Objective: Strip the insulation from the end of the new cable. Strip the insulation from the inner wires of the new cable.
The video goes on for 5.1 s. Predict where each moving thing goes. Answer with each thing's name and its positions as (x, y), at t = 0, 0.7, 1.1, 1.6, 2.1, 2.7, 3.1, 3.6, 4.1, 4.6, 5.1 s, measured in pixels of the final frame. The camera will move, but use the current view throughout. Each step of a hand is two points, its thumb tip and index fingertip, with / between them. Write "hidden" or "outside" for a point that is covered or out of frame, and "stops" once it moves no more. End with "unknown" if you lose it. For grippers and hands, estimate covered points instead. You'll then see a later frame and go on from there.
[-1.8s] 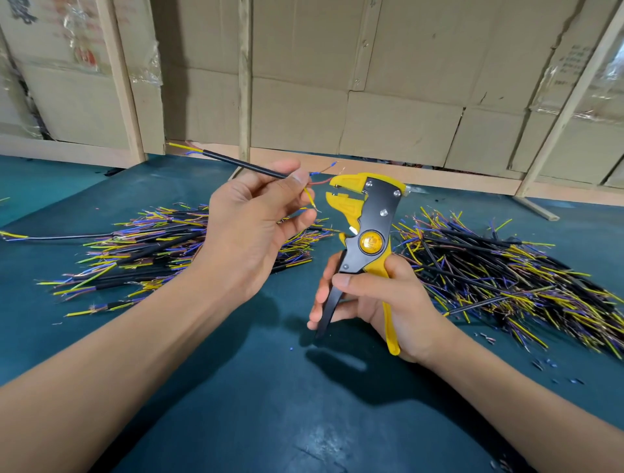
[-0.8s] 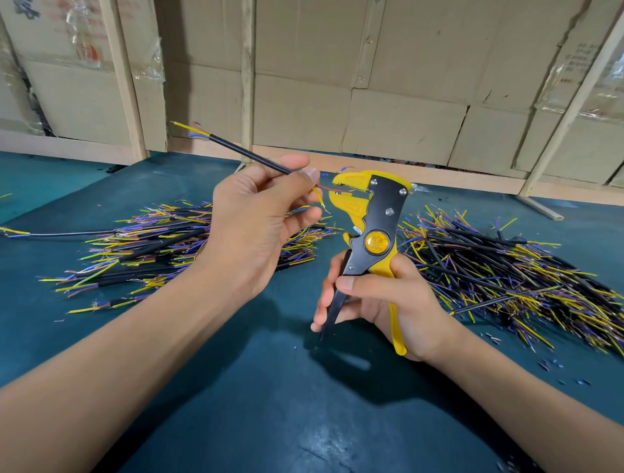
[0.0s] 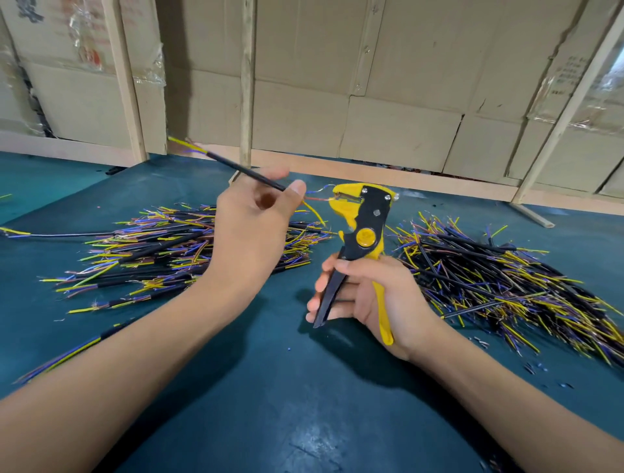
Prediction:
yellow and black wire stripper: (366, 237) (383, 234) (393, 234) (416, 217) (403, 223) (366, 248) (369, 245) (364, 250) (365, 249) (376, 237) (363, 246)
short black cable with colored wires: (252, 174) (439, 234) stops
short black cable with colored wires: hidden hidden hidden (332, 241) (335, 231) (294, 193) (293, 194) (304, 195) (307, 199) (280, 204) (295, 212)
left hand: (296, 182)/(293, 175) (314, 191)/(308, 187) (279, 252)/(279, 244) (321, 247)/(346, 226) (321, 241)/(341, 226) (291, 199)/(301, 182) (275, 201)/(300, 183) (277, 208)/(302, 192) (290, 203)/(308, 193) (286, 207)/(295, 190) (292, 209)/(306, 204)
right hand: (332, 271)/(320, 274) (344, 256)/(334, 259) (355, 249)/(344, 254) (359, 246)/(358, 236) (344, 253)/(349, 241) (325, 286)/(314, 286) (328, 283)/(317, 285) (323, 289)/(320, 293) (325, 291)/(326, 296) (346, 262)/(327, 274) (326, 288)/(318, 289)

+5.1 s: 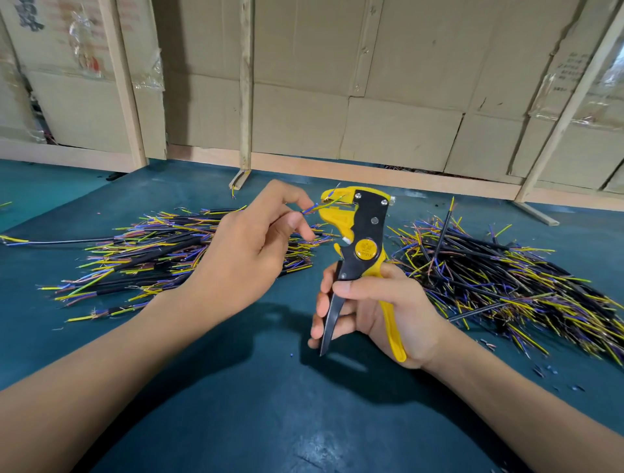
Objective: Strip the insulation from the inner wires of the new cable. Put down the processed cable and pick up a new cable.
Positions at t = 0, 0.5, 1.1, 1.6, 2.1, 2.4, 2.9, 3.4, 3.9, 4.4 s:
yellow and black wire stripper: (366, 249) (365, 250) (360, 251) (360, 251) (376, 246) (388, 235) (389, 222) (477, 206) (527, 215) (497, 220)
short black cable with colored wires: (295, 215) (296, 216) (293, 206) (297, 204) (300, 208) (278, 217) (302, 217) (423, 189) (455, 209) hidden
left hand: (293, 211)/(307, 207) (301, 214)/(308, 213) (293, 204)/(300, 211) (295, 202)/(301, 211) (301, 205)/(305, 210) (283, 198)/(289, 179) (293, 193)/(298, 169) (259, 237)/(260, 222) (247, 234)/(257, 215) (256, 218)/(251, 217)
right hand: (329, 292)/(320, 293) (328, 296)/(320, 294) (324, 298)/(319, 298) (326, 302)/(328, 304) (349, 298)/(352, 306) (351, 257)/(335, 264) (334, 266)/(339, 256) (401, 215)/(412, 210) (459, 208)/(458, 204) (445, 215)/(448, 217)

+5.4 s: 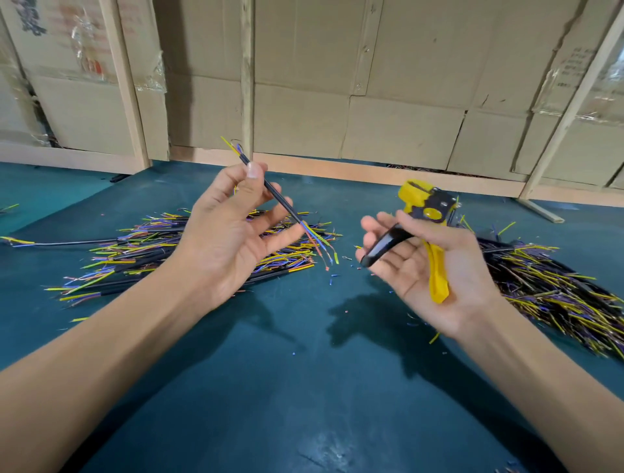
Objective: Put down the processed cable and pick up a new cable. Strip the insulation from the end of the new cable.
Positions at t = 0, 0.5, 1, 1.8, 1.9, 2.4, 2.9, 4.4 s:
yellow and black wire stripper: (432, 215) (393, 220) (405, 218) (360, 248) (360, 250) (362, 252) (367, 251) (369, 251)
short black cable with colored wires: (276, 195) (290, 200) (297, 218) (239, 181) (240, 181) (241, 178) (237, 186) (239, 196)
left hand: (263, 166)/(270, 172) (296, 186)/(293, 184) (333, 265)/(334, 229) (285, 180)/(274, 163) (294, 189)/(281, 167) (309, 199)/(288, 174) (310, 201)/(298, 187) (303, 197)/(302, 193)
right hand: (392, 219)/(374, 219) (333, 274)/(340, 252) (347, 260)/(353, 242) (322, 282)/(319, 285) (319, 283)/(317, 285) (320, 286)/(321, 291) (328, 289)/(334, 294) (327, 290)/(330, 295)

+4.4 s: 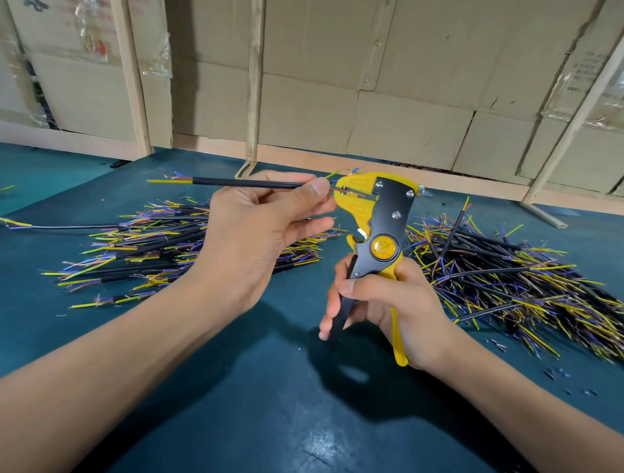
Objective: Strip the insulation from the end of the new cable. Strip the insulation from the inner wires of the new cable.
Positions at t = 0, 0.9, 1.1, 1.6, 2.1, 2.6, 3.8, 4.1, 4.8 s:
yellow and black wire stripper: (383, 247) (418, 220) (424, 219) (546, 237) (511, 228) (553, 183) (434, 210) (374, 241) (400, 232)
short black cable with colored wires: (252, 183) (362, 237) (372, 240) (518, 212) (502, 198) (508, 180) (488, 287) stops
short black cable with colored wires: hidden hidden hidden hidden (289, 169) (299, 179) (330, 242) (306, 212) (319, 211)
left hand: (317, 188)/(316, 184) (350, 271)/(325, 277) (364, 279)/(326, 277) (211, 227)/(203, 218) (287, 167)/(290, 158) (297, 184)/(312, 164) (339, 209)/(343, 179) (301, 178)/(305, 159) (336, 252)/(342, 225)
right hand: (337, 285)/(341, 290) (355, 256)/(369, 248) (364, 253)/(376, 246) (544, 184)/(537, 202) (515, 202)/(481, 198) (492, 181)/(502, 173) (369, 229)/(385, 225) (317, 287)/(331, 269) (344, 260)/(363, 251)

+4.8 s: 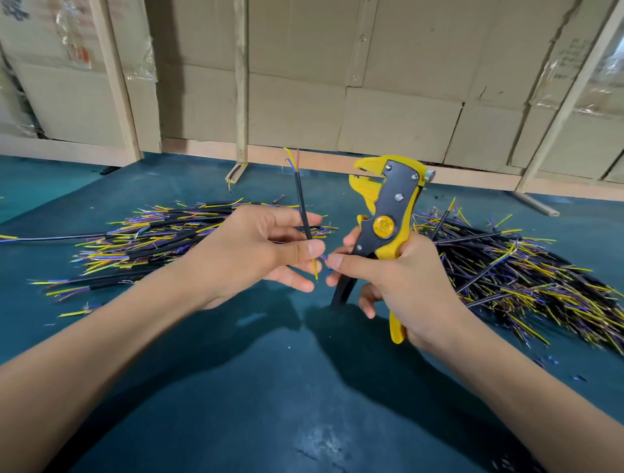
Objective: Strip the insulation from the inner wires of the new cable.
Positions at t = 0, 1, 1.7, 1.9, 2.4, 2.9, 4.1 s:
yellow and black wire stripper: (384, 227) (365, 246) (370, 243) (360, 246) (366, 247) (366, 249) (365, 253)
short black cable with colored wires: (303, 210) (273, 166) (277, 160) (248, 157) (248, 158) (256, 159) (266, 167)
left hand: (321, 250)/(327, 223) (297, 205)/(307, 178) (296, 203)/(306, 199) (287, 193)/(292, 205) (282, 170)/(291, 174) (293, 174)/(305, 179) (305, 180)/(314, 182)
right hand: (330, 258)/(348, 248) (322, 276)/(318, 283) (341, 285)/(350, 301) (330, 268)/(323, 282) (326, 266)/(324, 274) (327, 263)/(324, 269) (326, 268)/(323, 274)

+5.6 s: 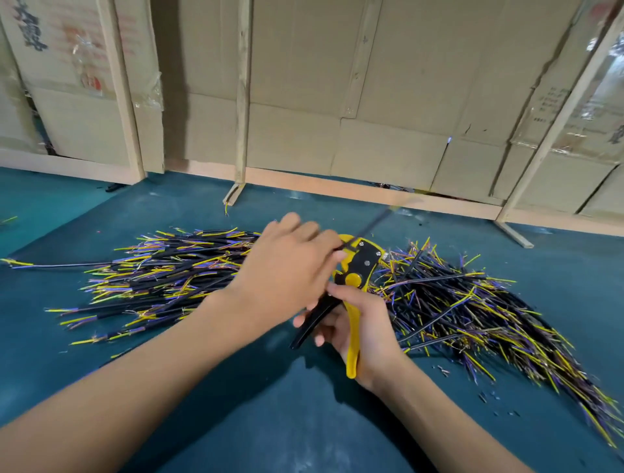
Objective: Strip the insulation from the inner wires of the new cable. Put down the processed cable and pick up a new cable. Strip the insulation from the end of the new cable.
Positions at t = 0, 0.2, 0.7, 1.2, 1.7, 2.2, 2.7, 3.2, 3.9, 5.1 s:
yellow and black wire stripper: (353, 281) (355, 311) (356, 275) (365, 271) (363, 277) (364, 282) (367, 280) (340, 281) (343, 289) (341, 292)
short black cable with colored wires: (359, 234) (440, 246) (423, 279) (423, 279) (423, 279) (423, 279) (423, 279) hidden hidden hidden
short black cable with colored wires: hidden hidden hidden (285, 248) (287, 233) (303, 240) (286, 234) (248, 219) (248, 227) (241, 248)
left hand: (340, 249)/(330, 246) (420, 246)/(411, 234) (269, 263)/(258, 261) (276, 244)/(274, 253) (296, 256)/(307, 251) (309, 270)/(318, 259) (300, 261)/(309, 244) (280, 237)/(283, 222) (288, 243)/(287, 230) (285, 241)/(283, 233)
right hand: (318, 294)/(312, 297) (332, 291)/(315, 293) (323, 286)/(318, 285) (333, 274)/(328, 276) (328, 286)/(329, 286) (321, 292)/(328, 286) (342, 285)/(329, 293) (320, 292)/(301, 282) (310, 311)/(305, 308) (305, 317)/(302, 314)

